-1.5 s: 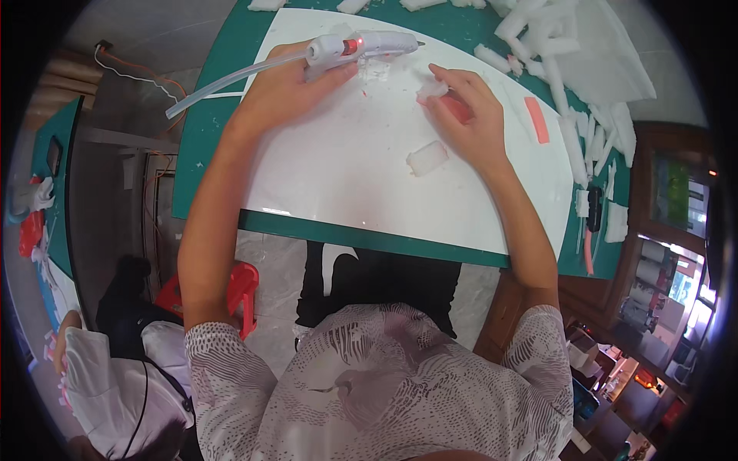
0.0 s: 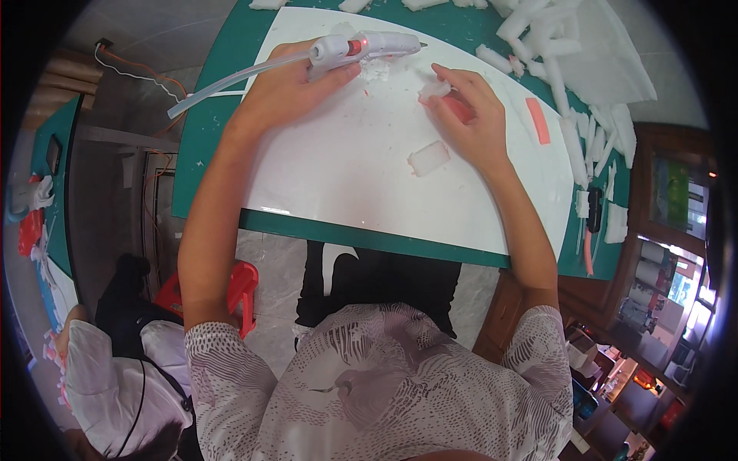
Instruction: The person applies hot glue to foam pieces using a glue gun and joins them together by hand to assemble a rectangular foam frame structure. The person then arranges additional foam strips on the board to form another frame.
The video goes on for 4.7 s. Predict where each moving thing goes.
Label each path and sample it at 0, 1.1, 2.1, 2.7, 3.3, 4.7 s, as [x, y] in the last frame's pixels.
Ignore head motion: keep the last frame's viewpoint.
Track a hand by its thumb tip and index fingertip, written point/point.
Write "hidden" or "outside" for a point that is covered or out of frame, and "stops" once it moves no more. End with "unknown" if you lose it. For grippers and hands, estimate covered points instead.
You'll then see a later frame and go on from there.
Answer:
pink foam strip with white end piece: [454, 107] [454, 108] [447, 106] [461, 87] [485, 83] [489, 79]
right hand: [435, 100]/[434, 69] [435, 103]/[439, 63] [457, 121]/[459, 99] [474, 102]/[477, 90] [482, 102]/[484, 70] [485, 91]/[487, 77]

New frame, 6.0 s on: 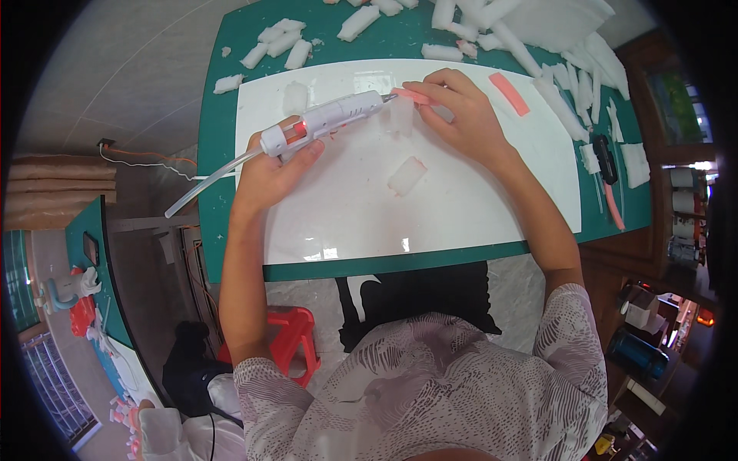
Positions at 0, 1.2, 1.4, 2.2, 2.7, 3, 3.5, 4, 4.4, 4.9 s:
white hot glue gun: [319, 121] [319, 123] [319, 123] [320, 122] [309, 117] [296, 107] [298, 107] [298, 109] [299, 109] [318, 121]
pink foam strip with white end piece: [413, 98] [413, 99] [413, 98] [414, 100] [411, 102] [419, 110] [420, 112] [427, 110] [433, 114] [431, 92]
left hand: [320, 148]/[317, 131] [321, 149]/[319, 132] [320, 149]/[319, 132] [324, 150]/[315, 122] [315, 144]/[316, 126] [303, 132]/[302, 112] [304, 132]/[305, 113] [305, 132]/[306, 112] [305, 134]/[306, 115] [316, 147]/[320, 129]
right hand: [423, 108]/[410, 88] [419, 110]/[408, 93] [420, 110]/[407, 93] [419, 111]/[406, 94] [417, 114]/[405, 97] [417, 111]/[412, 87] [417, 111]/[412, 89] [418, 119]/[408, 95] [433, 110]/[412, 90] [435, 99]/[428, 67]

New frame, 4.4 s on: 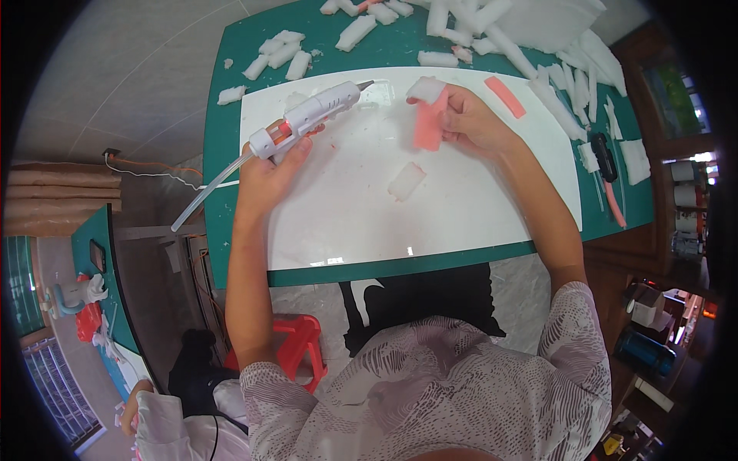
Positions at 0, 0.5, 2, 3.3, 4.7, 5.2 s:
white hot glue gun: [301, 119] [317, 130] [320, 129] [326, 135] [383, 119] [383, 119]
pink foam strip with white end piece: [430, 120] [428, 99] [425, 101] [423, 100] [412, 101] [398, 105]
short white foam piece: [406, 181] [406, 181] [406, 181] [406, 181] [406, 181] [381, 176]
left hand: [308, 142]/[308, 124] [318, 155]/[321, 137] [321, 158]/[318, 143] [324, 161]/[320, 151] [323, 169]/[329, 145] [385, 180]/[381, 158]
right hand: [430, 116]/[410, 97] [432, 105]/[425, 74] [426, 112]/[421, 88] [426, 112]/[420, 86] [415, 102]/[405, 84] [402, 109]/[388, 86]

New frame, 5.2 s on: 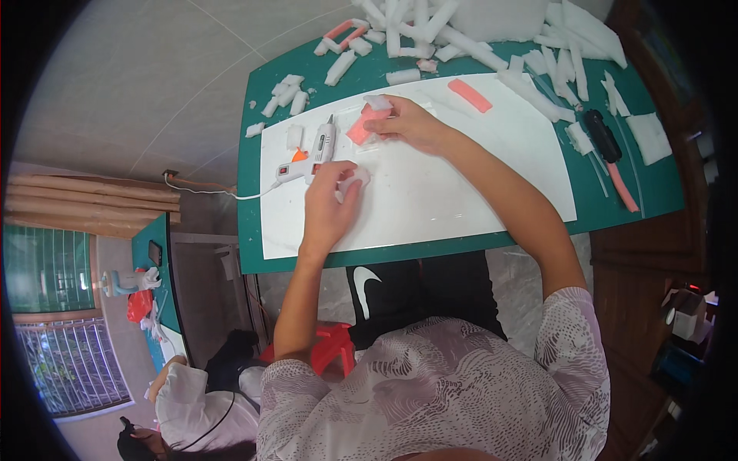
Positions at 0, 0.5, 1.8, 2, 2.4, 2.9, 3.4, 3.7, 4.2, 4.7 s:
short white foam piece: [353, 182] [327, 156] [335, 165] [335, 164] [335, 164] [334, 165] [338, 164] [338, 163] [341, 158] [337, 148]
left hand: [360, 186]/[353, 168] [329, 164]/[329, 150] [338, 171]/[344, 160] [340, 171]/[345, 161] [342, 172]/[347, 162] [343, 171]/[348, 161] [345, 172]/[351, 161] [346, 170]/[352, 159] [348, 171]/[342, 135] [361, 160]/[317, 124]
right hand: [365, 126]/[362, 109] [362, 125]/[358, 120] [359, 138]/[352, 124] stops

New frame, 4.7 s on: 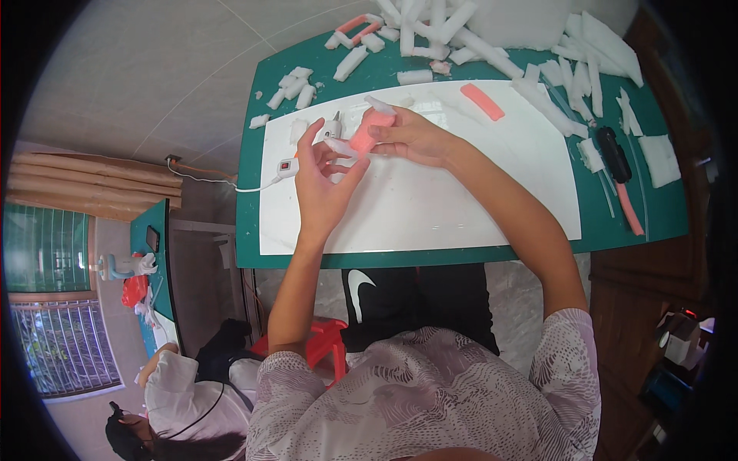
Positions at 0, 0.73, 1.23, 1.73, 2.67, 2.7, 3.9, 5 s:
pink foam strip with white end piece: [370, 131] [335, 142] [335, 145] [360, 160] [388, 185] stops
short white foam piece: [341, 148] [305, 155] [308, 158] [331, 170] [366, 200] stops
left hand: [365, 161]/[323, 121] [327, 167]/[298, 136] [327, 169]/[301, 138] [349, 184]/[320, 150] [394, 214]/[361, 174] [393, 214]/[361, 174] [375, 212]/[349, 178] [378, 202]/[347, 171]
right hand: [366, 127]/[358, 116] [398, 82]/[385, 92] [363, 137]/[361, 119] [388, 95]/[390, 111] [434, 81]/[439, 98] [434, 80]/[436, 97] [410, 109]/[413, 102] [420, 85]/[422, 80]

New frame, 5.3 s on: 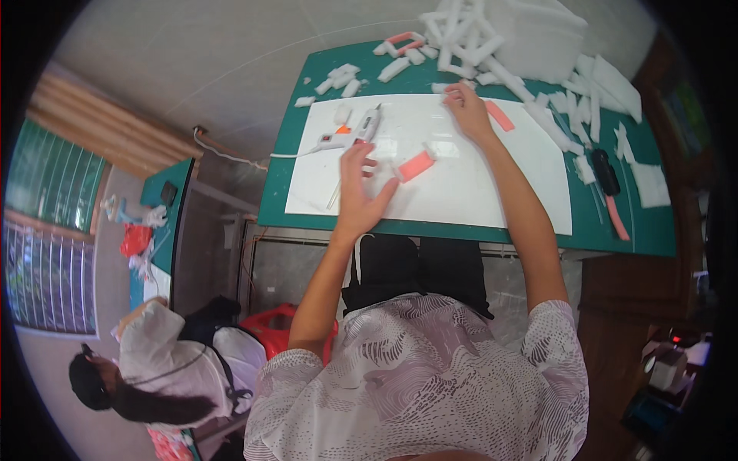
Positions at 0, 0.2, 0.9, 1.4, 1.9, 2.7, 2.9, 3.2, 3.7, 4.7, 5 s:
white hot glue gun: [363, 129] [363, 129] [363, 129] [363, 129] [363, 129] [363, 140] [356, 138] [332, 135] [359, 146] [364, 146] [368, 147]
left hand: [394, 182]/[373, 145] [354, 150]/[332, 116] [330, 95]/[331, 87] [343, 101]/[345, 91] [345, 103]/[350, 96] [333, 154]/[350, 135] [328, 154]/[341, 135] [319, 159]/[329, 146] [338, 165]/[356, 154] [343, 164]/[354, 156] [345, 165]/[356, 157]
right hand: [446, 98]/[447, 91] [445, 97]/[443, 94] [450, 104]/[445, 99] [448, 112]/[446, 108] [506, 123]/[510, 107] [501, 131]/[501, 116] [499, 130]/[497, 115] [503, 132]/[498, 117] stops

